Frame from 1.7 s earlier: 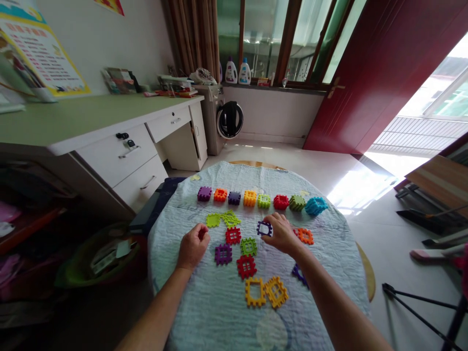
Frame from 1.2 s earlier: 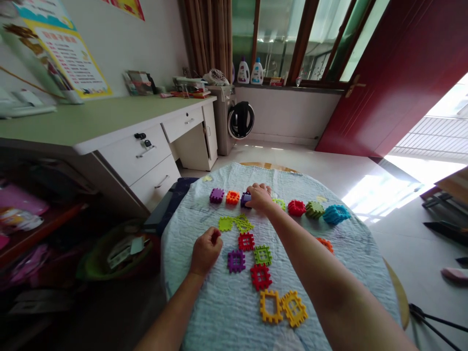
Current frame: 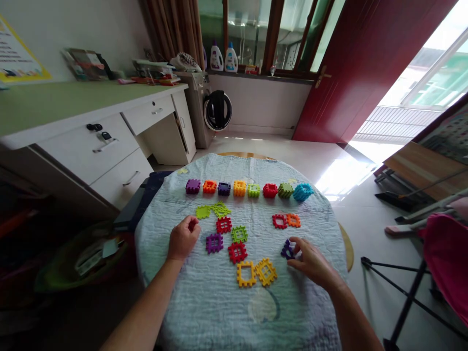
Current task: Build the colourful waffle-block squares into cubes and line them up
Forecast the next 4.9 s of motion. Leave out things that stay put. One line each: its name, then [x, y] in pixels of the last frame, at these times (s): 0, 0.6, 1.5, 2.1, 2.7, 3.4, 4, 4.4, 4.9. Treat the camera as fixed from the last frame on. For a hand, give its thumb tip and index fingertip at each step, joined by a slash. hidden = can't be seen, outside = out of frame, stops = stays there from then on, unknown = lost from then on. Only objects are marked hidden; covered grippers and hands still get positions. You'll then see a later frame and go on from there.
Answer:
dark blue waffle square: [290, 250] [244, 210] [224, 186] stops
green waffle square: [239, 234] [239, 234] [239, 234] [239, 234] [239, 234] [239, 234] [239, 234] [239, 232] [250, 234]
solid lime waffle square: [203, 212] [203, 212] [203, 212] [203, 212] [203, 212] [204, 218] [204, 219] [208, 220] [211, 223]
left hand: [197, 226]/[197, 224] [196, 225]/[197, 225] [195, 225]/[197, 224] [196, 225]/[198, 224] [201, 222]/[201, 209] [206, 217]/[207, 215] [202, 226]/[200, 213] [204, 228]/[205, 212] [205, 230]/[206, 213]
right hand: [293, 259]/[288, 241] [248, 217]/[247, 214] [237, 197]/[237, 200] [257, 227]/[253, 229] [256, 229]/[253, 227] [256, 229]/[253, 227] [255, 238]/[244, 222] [244, 237]/[237, 234] [256, 219]/[254, 214]

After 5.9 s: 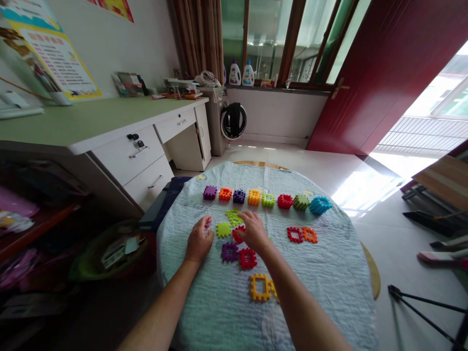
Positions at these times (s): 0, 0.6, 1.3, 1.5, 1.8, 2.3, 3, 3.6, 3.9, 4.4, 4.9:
green waffle square: [265, 243] [265, 242] [306, 197] [302, 197] stops
solid lime waffle square: [223, 230] [223, 230] [223, 230] [223, 230] [223, 230] [223, 230] [223, 230] [252, 208] [267, 198] stops
right hand: [238, 232]/[236, 217] [265, 252]/[262, 235] [310, 203]/[304, 192] [309, 202]/[301, 194] [306, 203]/[299, 195] [270, 232]/[263, 225] [238, 234]/[235, 230] [250, 215]/[247, 202] [270, 202]/[266, 193] [266, 202]/[263, 191] [235, 224]/[236, 213]

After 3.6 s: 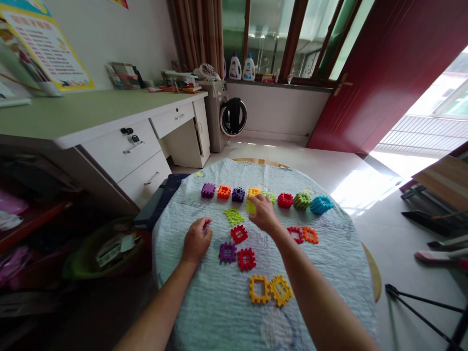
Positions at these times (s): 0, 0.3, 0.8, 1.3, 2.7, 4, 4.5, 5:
solid lime waffle square: [252, 207] [268, 197] stops
lime triangular waffle pieces: [234, 216] [234, 216] [234, 216] [232, 214] [232, 214] [261, 227] stops
right hand: [250, 214]/[247, 201] [271, 201]/[266, 191] [266, 201]/[263, 190] [234, 223]/[235, 212] [236, 215]/[234, 217] [263, 221]/[263, 217] [263, 225]/[263, 222] [269, 226]/[268, 225]

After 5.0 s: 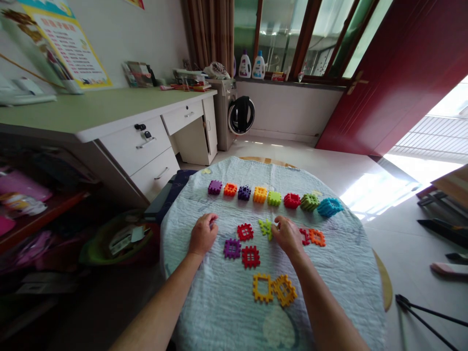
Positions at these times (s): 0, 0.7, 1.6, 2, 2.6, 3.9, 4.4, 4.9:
lime triangular waffle pieces: [266, 228] [267, 228] [271, 232] [266, 228] [266, 228] [275, 195] stops
right hand: [274, 226]/[273, 225] [275, 233]/[272, 227] [282, 240]/[278, 234] [271, 233]/[266, 227] [273, 233]/[271, 231] [286, 244]/[283, 243] [285, 250]/[282, 252] [305, 243]/[295, 229]

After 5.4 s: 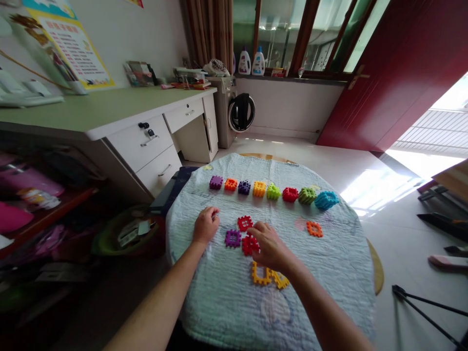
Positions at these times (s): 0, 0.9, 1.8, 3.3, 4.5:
red open-frame waffle square: [253, 241] [246, 239] [290, 190] stops
red window waffle square: [249, 247] [247, 247] [289, 193] stops
red window waffle square: [245, 223] [245, 223] [245, 223] [245, 223] [278, 234]
right hand: [256, 251]/[246, 237] [251, 253]/[241, 244] [295, 197]/[288, 187] [252, 232]/[245, 217] [273, 239]/[277, 227]

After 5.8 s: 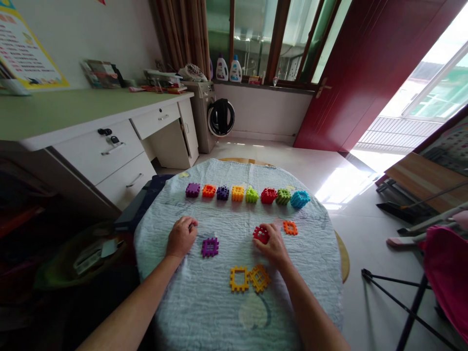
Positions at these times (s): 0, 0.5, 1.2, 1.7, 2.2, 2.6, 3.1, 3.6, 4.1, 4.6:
red window waffle square: [261, 234] [273, 190] [268, 192] stops
orange waffle square: [290, 227] [290, 227] [290, 227] [290, 227] [284, 234] [282, 234] [279, 233] [272, 231] [209, 189] [207, 189]
right hand: [257, 237]/[259, 226] [272, 195]/[270, 186] [270, 198]/[266, 185] [287, 214]/[286, 209] [282, 236]/[285, 224] [284, 242]/[279, 228] [279, 239]/[279, 228] [269, 236]/[270, 224] [210, 195]/[213, 189] [206, 192]/[209, 185]

